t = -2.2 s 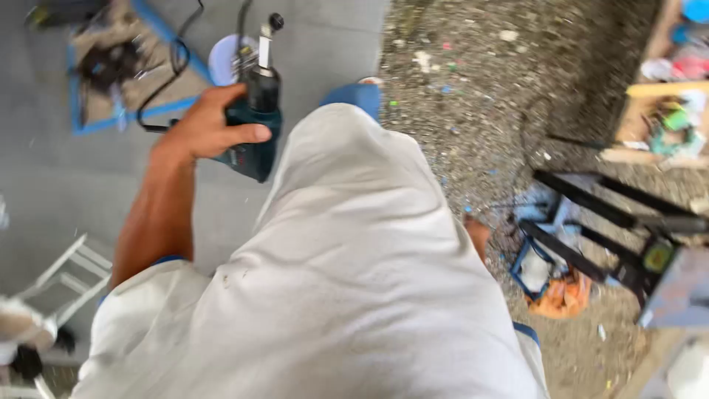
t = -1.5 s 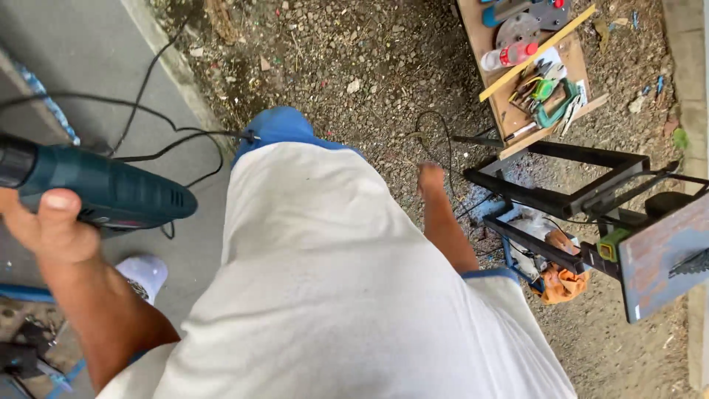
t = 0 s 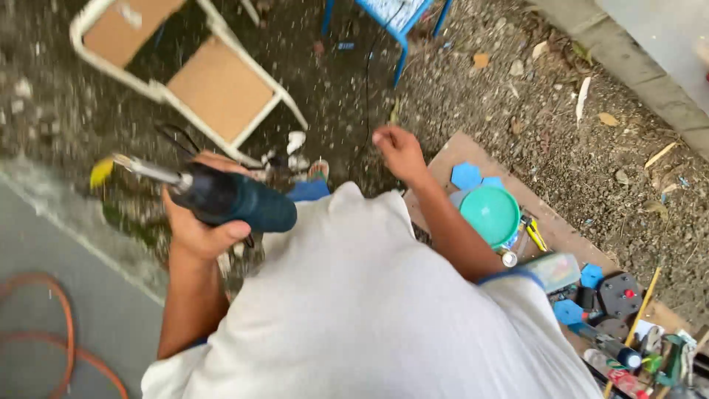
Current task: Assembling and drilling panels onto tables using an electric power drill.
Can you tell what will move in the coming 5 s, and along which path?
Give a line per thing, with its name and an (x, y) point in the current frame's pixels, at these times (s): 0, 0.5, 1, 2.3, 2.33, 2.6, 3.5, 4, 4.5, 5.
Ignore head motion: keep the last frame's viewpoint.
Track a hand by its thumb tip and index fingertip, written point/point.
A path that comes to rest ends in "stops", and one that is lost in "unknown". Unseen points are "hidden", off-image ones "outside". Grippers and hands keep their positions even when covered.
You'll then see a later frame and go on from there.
dark teal electric drill: (233, 199) outside outside outside outside outside outside outside stops
black power cord with plug: (177, 139) hidden hidden outside outside outside outside outside outside outside
silver screwdriver bit with holder: (150, 171) outside outside outside outside outside outside outside stops
left hand: (245, 230)/(229, 177) outside outside outside outside outside outside outside outside outside
right hand: (377, 141)/(378, 141) (469, 34)/(483, 17) outside outside outside outside outside outside outside outside

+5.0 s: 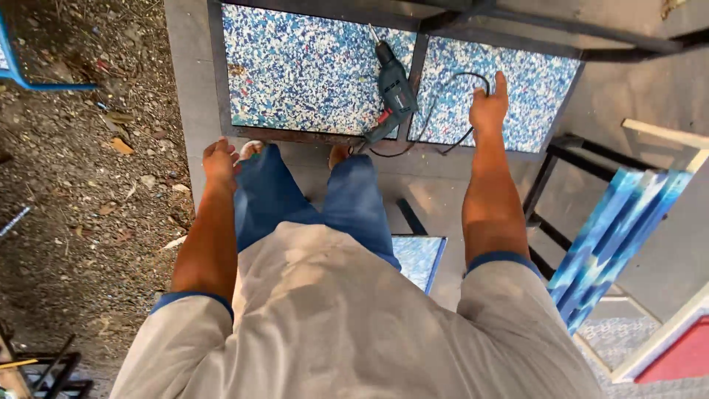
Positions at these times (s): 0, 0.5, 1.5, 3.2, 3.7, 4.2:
black power cord with plug: (460, 78) (421, 112) (421, 112) hidden (433, 92) (410, 115)
black metal table with speckled panels: (404, 86) (399, 75) (383, 32) (395, 53) (391, 38) (391, 38)
left hand: (226, 139)/(226, 143) (226, 129)/(245, 117) outside outside (401, 56)/(396, 74) (422, 131)/(393, 116)
right hand: (478, 90)/(494, 73) (434, 18)/outside outside unknown

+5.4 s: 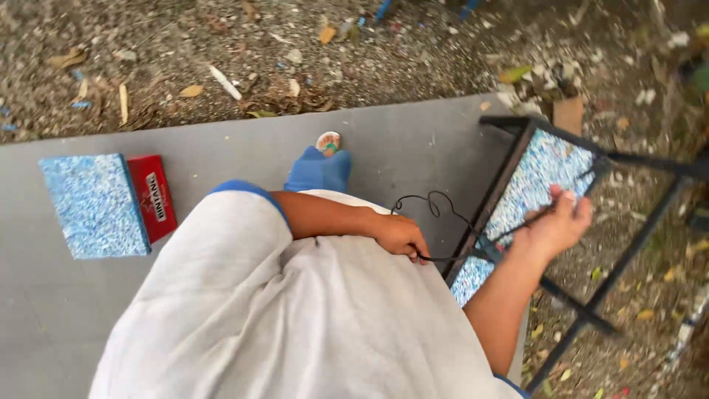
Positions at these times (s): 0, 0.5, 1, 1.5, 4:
black power cord with plug: (454, 227) (485, 55) outside outside (442, 23)
left hand: (411, 256)/(423, 263) outside outside outside outside
right hand: (570, 194)/(580, 193) (512, 22)/outside outside outside outside

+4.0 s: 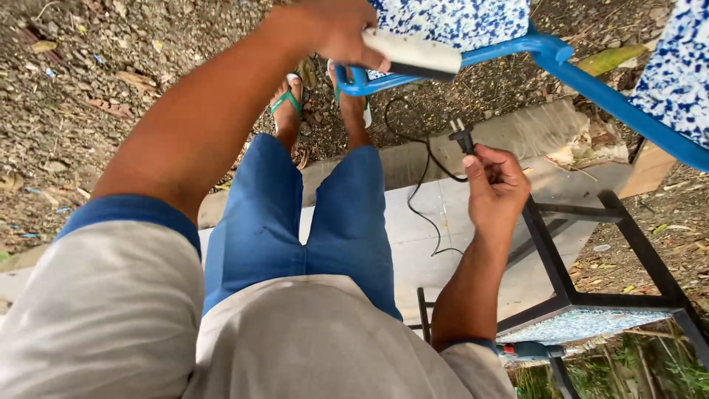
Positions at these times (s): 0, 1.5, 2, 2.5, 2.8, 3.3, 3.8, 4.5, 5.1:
black power cord with plug: (430, 161) (368, 133) (375, 136) (389, 150) (420, 215) stops
white power strip: (408, 53) hidden hidden hidden (406, 20) stops
thin metal drill bit: hidden hidden hidden hidden (446, 122) outside outside outside outside
right hand: (467, 157)/(478, 150) (445, 46)/outside (446, 44)/outside (441, 54)/outside (510, 81)/(467, 51) outside/(285, 369) outside outside outside

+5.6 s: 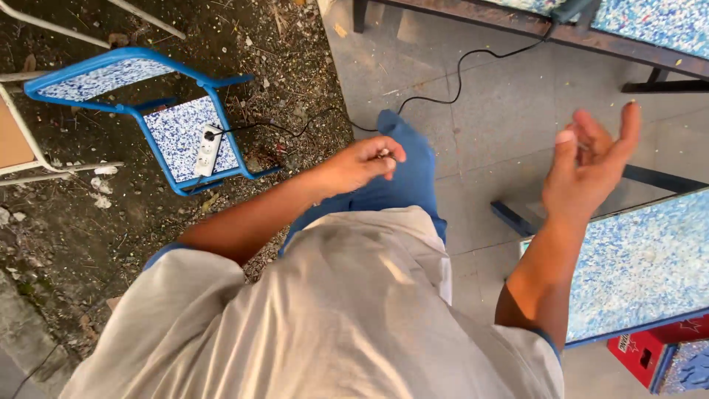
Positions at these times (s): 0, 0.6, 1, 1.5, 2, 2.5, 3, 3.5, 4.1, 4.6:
dark teal electric drill: (573, 9) (573, 9) outside outside outside outside (636, 32) outside outside outside
black power cord with plug: (408, 101) (408, 101) (408, 101) (408, 101) (444, 146) (438, 163) (392, 188) (412, 195) hidden hidden
thin metal drill bit: (384, 155) (334, 12) hidden hidden hidden hidden outside hidden hidden hidden
left hand: (387, 166)/(392, 164) (339, 6)/(343, 19) outside outside (354, 27)/(345, 27) outside outside outside outside outside
right hand: (560, 140)/(619, 117) (562, 11)/(601, 6) outside outside/(574, 5) outside/(595, 11) outside/(612, 11) (642, 76)/(601, 76) outside/(674, 250) (697, 389)/outside outside

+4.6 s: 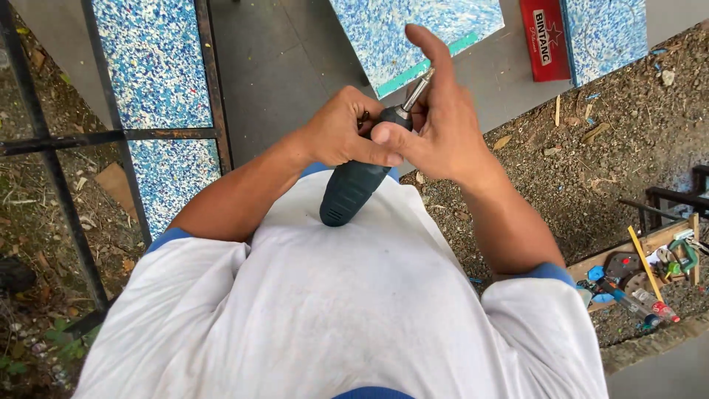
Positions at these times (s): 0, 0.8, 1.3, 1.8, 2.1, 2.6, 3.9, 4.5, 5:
dark teal electric drill: (360, 177) (329, 191) (324, 218) (351, 193) (372, 177) (403, 142) (462, 214) (469, 165) (419, 65)
black power cord with plug: hidden hidden hidden hidden (397, 168) (420, 158) hidden hidden hidden
silver screwdriver bit with holder: (419, 90) (392, 167) (391, 206) (421, 193) (447, 173) (456, 129) (561, 176) (550, 81) outside
left hand: (395, 159)/(381, 147) (369, 213)/(351, 174) (353, 235)/(352, 200) (386, 197)/(366, 177) (398, 168)/(382, 154) (420, 154)/(399, 129) (484, 214)/(478, 181) (502, 140)/(473, 125) (440, 23)/(421, 17)
right hand: (384, 125)/(433, 25) (342, 161)/(363, 86) (317, 205)/(330, 100) (356, 174)/(382, 91) (376, 159)/(424, 89) (394, 136)/(430, 64) (486, 233)/(611, 66) (564, 61)/outside outside

